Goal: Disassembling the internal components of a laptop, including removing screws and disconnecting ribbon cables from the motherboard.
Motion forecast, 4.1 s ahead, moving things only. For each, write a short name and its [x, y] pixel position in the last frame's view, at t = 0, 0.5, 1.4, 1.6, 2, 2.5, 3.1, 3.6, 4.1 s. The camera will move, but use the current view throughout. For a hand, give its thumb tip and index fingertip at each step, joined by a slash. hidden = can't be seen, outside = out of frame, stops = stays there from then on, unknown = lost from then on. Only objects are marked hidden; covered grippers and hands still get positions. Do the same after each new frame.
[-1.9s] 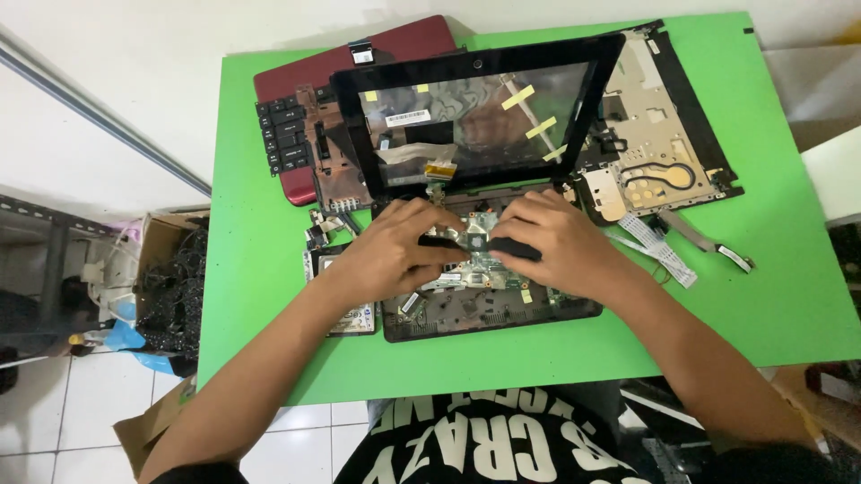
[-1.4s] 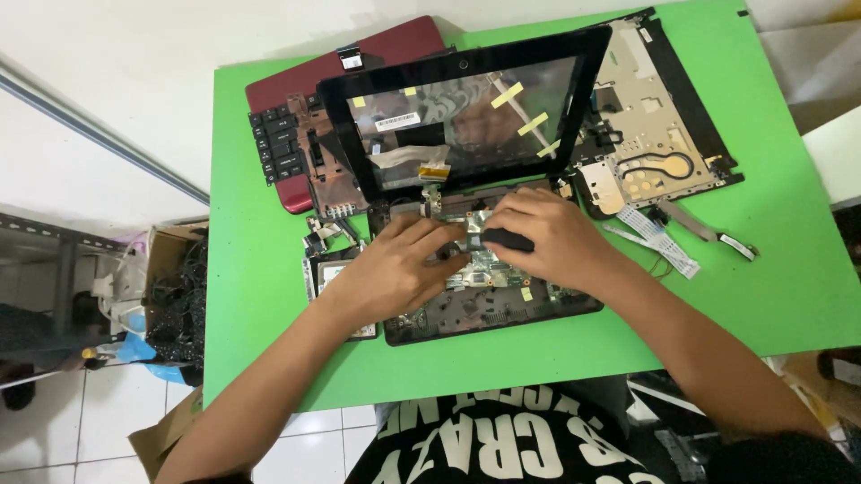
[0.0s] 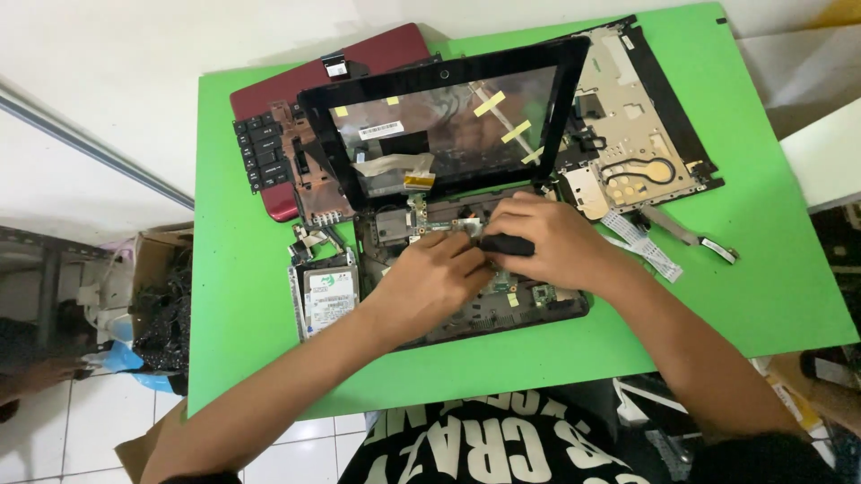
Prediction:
black-handled screwdriver: [504, 245] [504, 242] [505, 242] [505, 242] [505, 241] [505, 241] [517, 229] [525, 215] [521, 220]
green laptop motherboard: [467, 234] [464, 234] [471, 235] [470, 235] [470, 234] [469, 234] [472, 258] [487, 252] [489, 255]
left hand: [481, 267]/[482, 273] [475, 270]/[483, 271] [483, 272]/[477, 272] [484, 271]/[474, 273] [484, 274]/[474, 273] [484, 276]/[479, 271] [453, 225]/[462, 224] [489, 300]/[492, 278] [486, 273]/[479, 266]
right hand: [491, 252]/[489, 238] [491, 249]/[488, 235] [491, 249]/[487, 237] [491, 249]/[487, 235] [491, 247]/[485, 235] [489, 246]/[486, 235] [491, 237]/[490, 224] [499, 216]/[501, 206] [496, 218]/[495, 211]

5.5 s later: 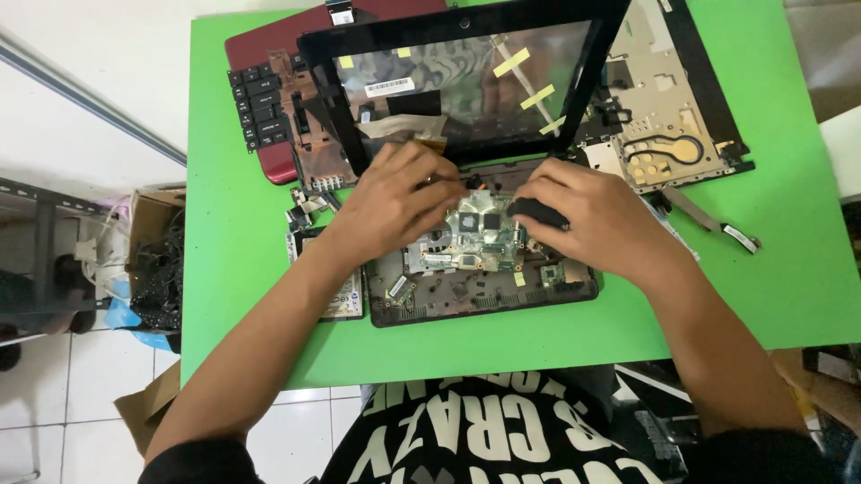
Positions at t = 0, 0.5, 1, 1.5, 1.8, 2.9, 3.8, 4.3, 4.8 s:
black-handled screwdriver: [538, 212] [541, 236] [538, 256] [526, 258] [518, 260] [523, 243] [513, 244] [495, 248] [496, 253]
green laptop motherboard: [478, 233] [485, 231] [486, 231] [482, 231] [481, 232] [475, 218] [475, 215] [472, 211] [469, 217]
left hand: [459, 198]/[463, 195] [479, 219]/[480, 198] [478, 220]/[479, 197] [477, 219]/[477, 199] [478, 218]/[475, 200] [462, 260]/[448, 251] [470, 258]/[483, 213] [470, 268]/[481, 203] [466, 276]/[481, 206]
right hand: [519, 219]/[521, 200] [527, 247]/[526, 229] [529, 266]/[515, 246] [512, 268]/[510, 252] [507, 267]/[509, 252] [499, 251]/[492, 235] [488, 248]/[483, 236] [473, 249]/[466, 239] [470, 256]/[466, 246]

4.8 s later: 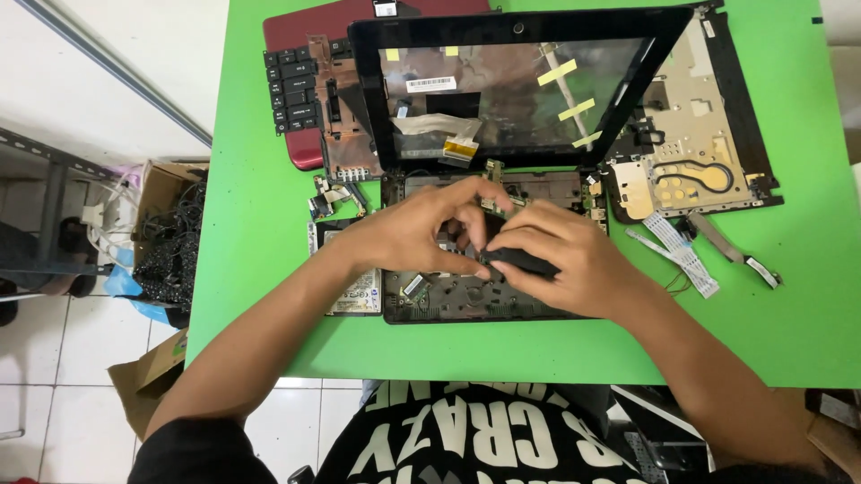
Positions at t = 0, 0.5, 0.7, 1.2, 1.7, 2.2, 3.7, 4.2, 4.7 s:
black-handled screwdriver: [519, 261] [519, 272] [520, 272] [521, 276] [532, 288] [534, 284] [536, 280] [538, 275] [549, 269]
green laptop motherboard: [495, 222] [505, 231] [501, 232] [502, 235] [505, 244] stops
left hand: [486, 281]/[509, 212] [478, 276]/[494, 248] [466, 279]/[486, 251] [483, 247]/[487, 237] [485, 234]/[506, 208] [489, 235]/[501, 206] stops
right hand: [493, 261]/[490, 250] [501, 274]/[492, 263] [498, 277]/[495, 264] [503, 283]/[504, 273] [517, 301]/[516, 287] [519, 292]/[516, 280] [510, 287]/[519, 277] [513, 280]/[521, 268] [524, 271]/[532, 263]

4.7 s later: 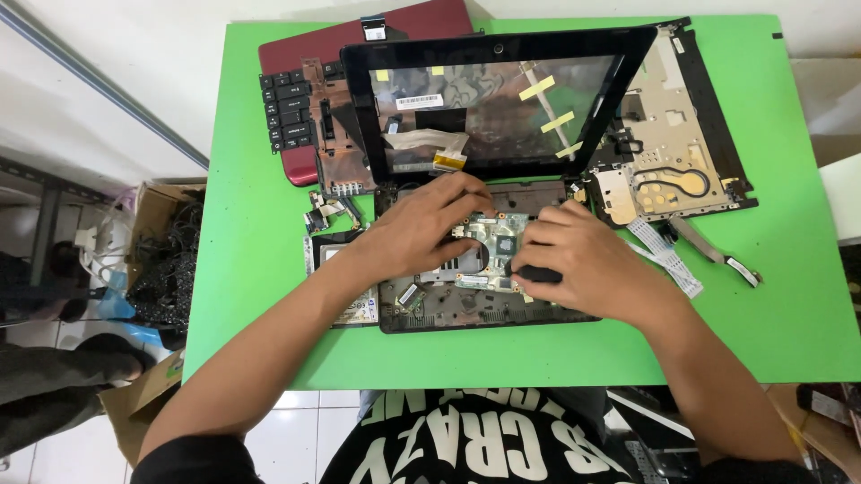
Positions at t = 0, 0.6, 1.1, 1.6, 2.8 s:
black-handled screwdriver: [538, 274] [543, 292] [547, 280] [553, 291] [577, 276]
right hand: [514, 278]/[521, 270] [524, 298]/[525, 294] [523, 284]/[523, 274] [534, 297]/[537, 294] [560, 284]/[563, 279]

